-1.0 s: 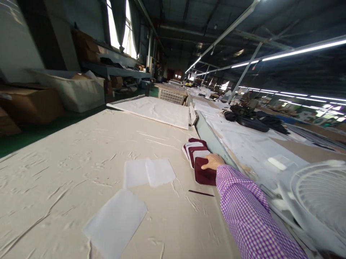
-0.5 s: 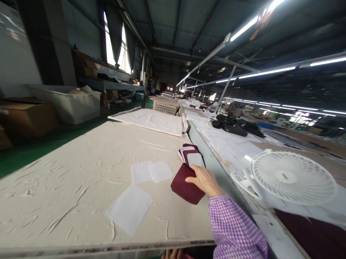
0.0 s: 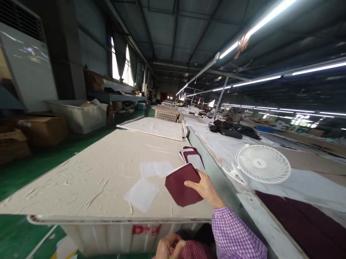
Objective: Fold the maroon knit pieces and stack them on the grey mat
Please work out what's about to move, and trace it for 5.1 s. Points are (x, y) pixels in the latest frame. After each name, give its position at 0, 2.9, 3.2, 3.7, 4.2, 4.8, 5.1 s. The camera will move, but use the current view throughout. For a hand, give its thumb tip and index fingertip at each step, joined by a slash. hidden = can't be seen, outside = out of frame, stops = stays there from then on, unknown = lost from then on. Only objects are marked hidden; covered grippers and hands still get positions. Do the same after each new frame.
stack of maroon knit pieces: (183, 185) (171, 175) (180, 198) outside outside (195, 258) outside
left hand: (181, 237)/(183, 238) (141, 189)/(134, 181) (170, 197)/(175, 184) outside/(196, 221) outside/(198, 239) outside/(183, 231) outside/(186, 232)
right hand: (185, 181)/(187, 171) (182, 174)/(183, 172) (199, 200)/(197, 188) outside outside outside outside

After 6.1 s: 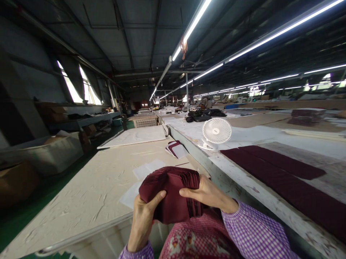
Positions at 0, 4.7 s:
left hand: (165, 191)/(161, 182) (142, 179)/(149, 171)

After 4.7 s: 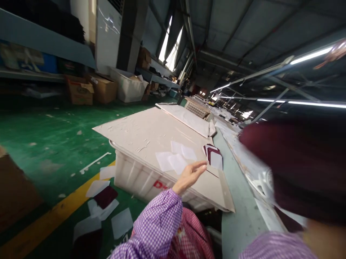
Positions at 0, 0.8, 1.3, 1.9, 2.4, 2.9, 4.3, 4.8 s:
stack of maroon knit pieces: hidden hidden hidden (220, 204) (220, 203) (224, 185) (206, 172) (233, 180)
left hand: (205, 163)/(209, 161) (198, 161)/(214, 157) (197, 158)/(210, 152) (184, 153)/(202, 149) (226, 195)/(228, 186) (217, 170)/(216, 169) (187, 160)/(188, 160) (221, 176)/(219, 168)

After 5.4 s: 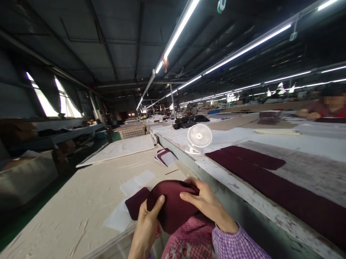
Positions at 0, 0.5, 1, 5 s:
stack of maroon knit pieces: (173, 204) (175, 212) (169, 217) (167, 226)
right hand: (181, 193)/(181, 187) (182, 201)/(183, 197) (181, 204)/(179, 199) (177, 207)/(169, 203)

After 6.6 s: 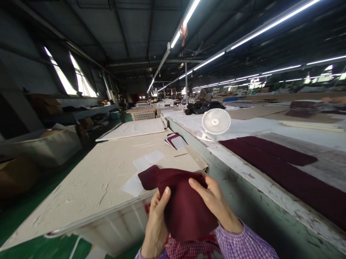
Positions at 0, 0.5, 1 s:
right hand: (189, 179)/(187, 178) (195, 183)/(193, 173) (190, 184)/(187, 186)

